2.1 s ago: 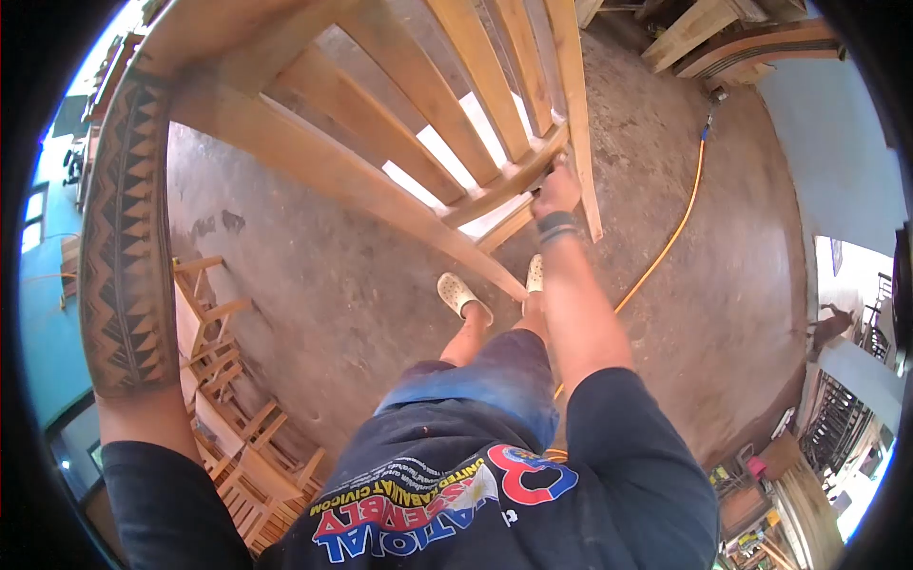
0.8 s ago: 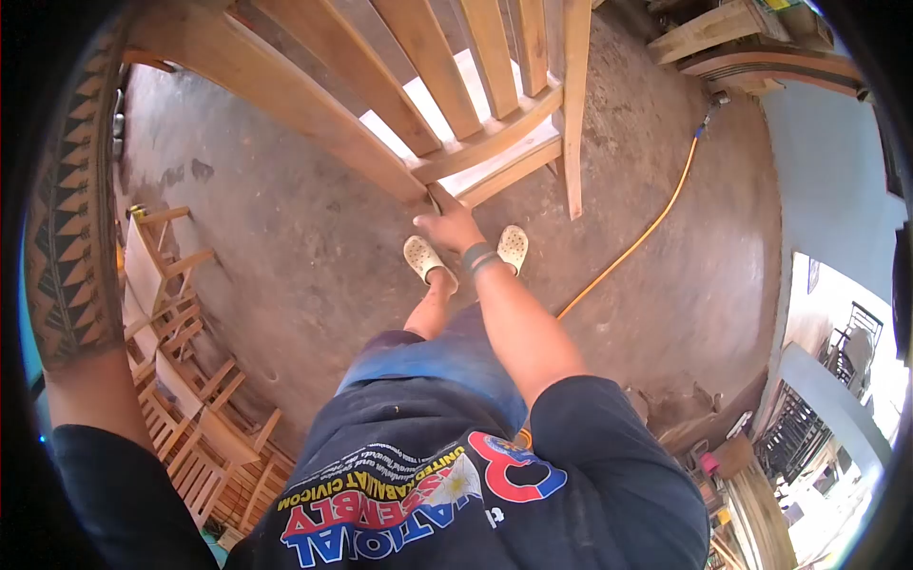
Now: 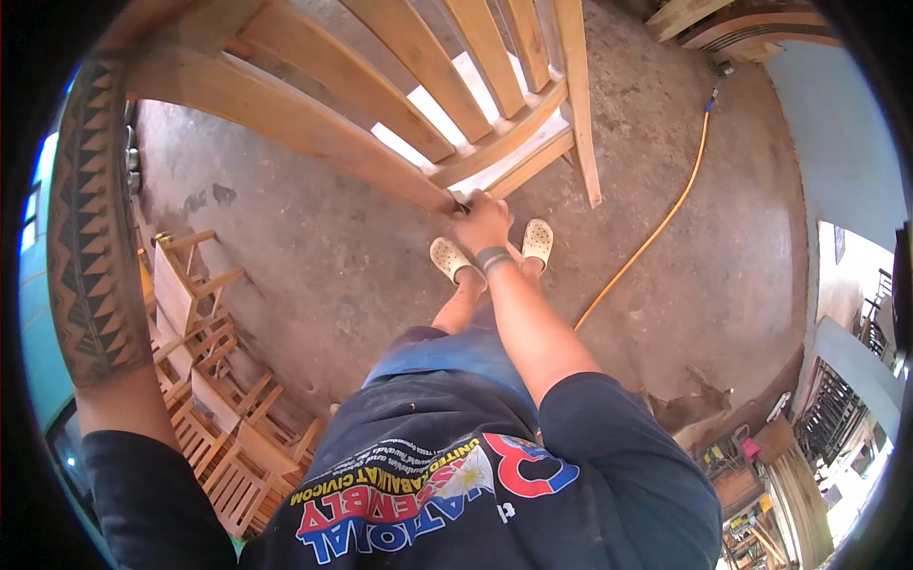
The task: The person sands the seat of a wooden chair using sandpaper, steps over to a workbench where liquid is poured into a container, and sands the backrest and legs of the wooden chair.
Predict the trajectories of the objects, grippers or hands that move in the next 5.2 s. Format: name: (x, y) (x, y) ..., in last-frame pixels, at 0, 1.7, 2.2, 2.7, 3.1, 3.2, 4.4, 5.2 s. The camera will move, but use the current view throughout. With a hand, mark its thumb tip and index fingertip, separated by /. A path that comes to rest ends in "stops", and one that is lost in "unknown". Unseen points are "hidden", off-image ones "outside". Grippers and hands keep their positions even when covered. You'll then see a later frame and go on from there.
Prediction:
wooden slat-back chair: (456, 107) (376, 110) (352, 72) (233, 105) (477, 61) (532, 66) (569, 148) (571, 173)
folded green sandpaper: (464, 205) (437, 211) (459, 213) hidden hidden hidden (593, 174) (600, 134)
right hand: (460, 215)/(471, 204) (432, 208)/(434, 180) (452, 221)/(456, 203) unknown

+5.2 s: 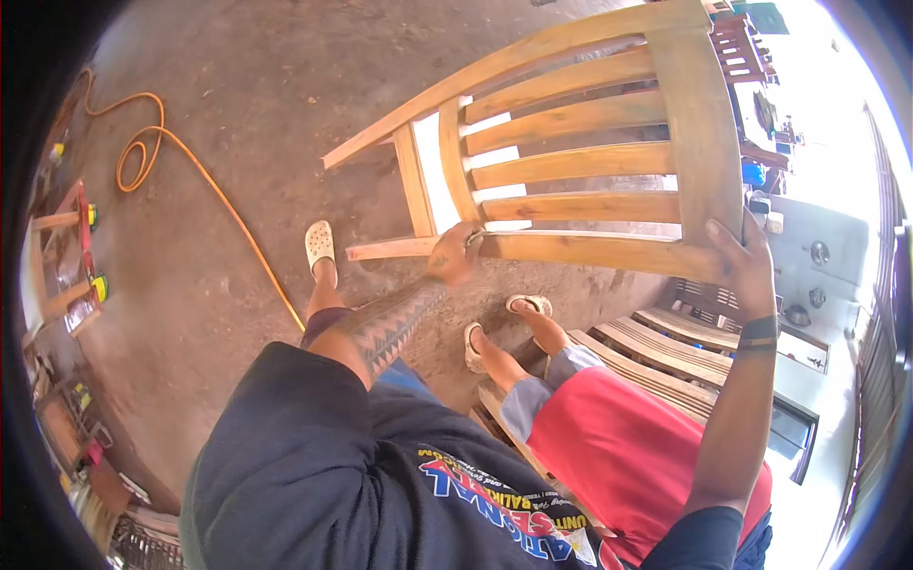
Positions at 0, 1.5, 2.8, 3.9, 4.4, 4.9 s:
wooden slat-back chair: (506, 157) (512, 174) (499, 161) (519, 182) (547, 204) (570, 211)
folded green sandpaper: (472, 238) (471, 236) (470, 246) (408, 243) (412, 242) (377, 244)
left hand: (474, 239)/(477, 231) (476, 238)/(476, 229) (474, 252)/(479, 239) (406, 246)/(413, 236) (414, 241)/(419, 232) (388, 260)/(385, 236)
right hand: (712, 222)/(715, 208) (716, 227)/(718, 212) (714, 225)/(721, 202) (760, 272)/(760, 263) (785, 307)/(785, 292) (789, 311)/(798, 309)

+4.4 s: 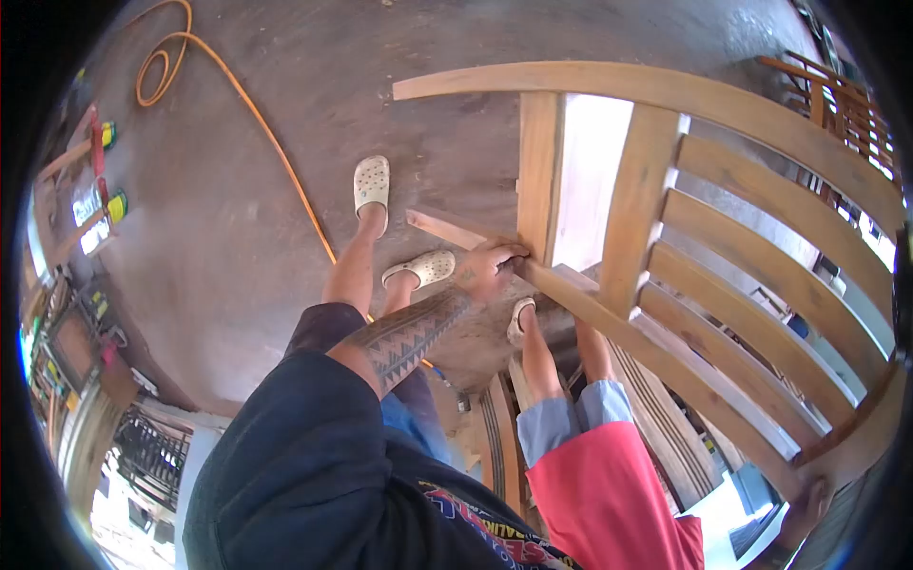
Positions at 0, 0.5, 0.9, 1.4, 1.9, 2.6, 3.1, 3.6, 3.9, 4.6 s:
wooden slat-back chair: (671, 235) (689, 249) (682, 240) (682, 243) (711, 260) (711, 265) (703, 265) (693, 259) (691, 264) (692, 278)
folded green sandpaper: (511, 262) (455, 227) (485, 237) (502, 251) (436, 220) (446, 215) (455, 218) (508, 234) (485, 163) (446, 104)
left hand: (513, 262)/(523, 251) (466, 255)/(467, 218) (485, 263)/(495, 233) (493, 259)/(516, 237) (441, 238)/(443, 209) (450, 218)/(454, 213) (460, 220)/(464, 221) (510, 238)/(520, 240) (489, 166)/(498, 161) (464, 135)/(474, 125)
right hand: (813, 490)/(821, 476) (812, 501)/(818, 503) (815, 500)/(829, 495) (815, 487)/(832, 481) (821, 484)/(833, 481) (825, 485)/(832, 486) (823, 490)/(825, 492) (824, 476)/(832, 483) (818, 493)/(823, 496) (815, 496)/(820, 494)

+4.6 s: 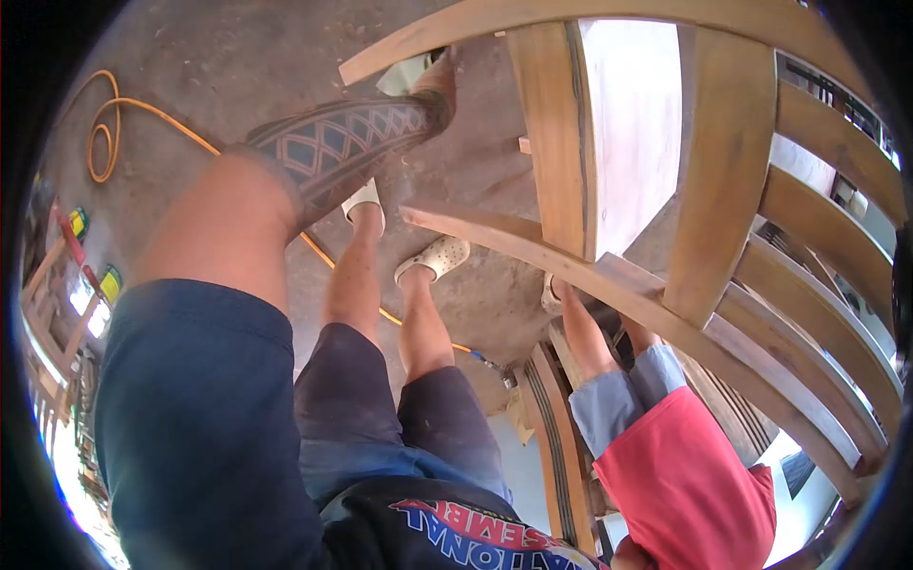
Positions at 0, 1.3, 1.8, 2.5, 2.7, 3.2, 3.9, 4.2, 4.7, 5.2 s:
wooden slat-back chair: (742, 228) (829, 242) (729, 240) (691, 191) (713, 190) (695, 172) (761, 156) (750, 157) (735, 160) (721, 153)
folded green sandpaper: (408, 73) (735, 40) (796, 58) (467, 60) (446, 63) (461, 50) (416, 65) (412, 63) (354, 91) (356, 89)
left hand: (441, 105)/(451, 90) (771, 50)/(761, 14) (770, 16)/(774, 5) (798, 74)/(795, 58) (809, 98)/(800, 73) (787, 75)/(787, 47) (800, 103)/(787, 53) (808, 85)/(799, 60) (814, 107)/(801, 88) (822, 112)/(804, 88)

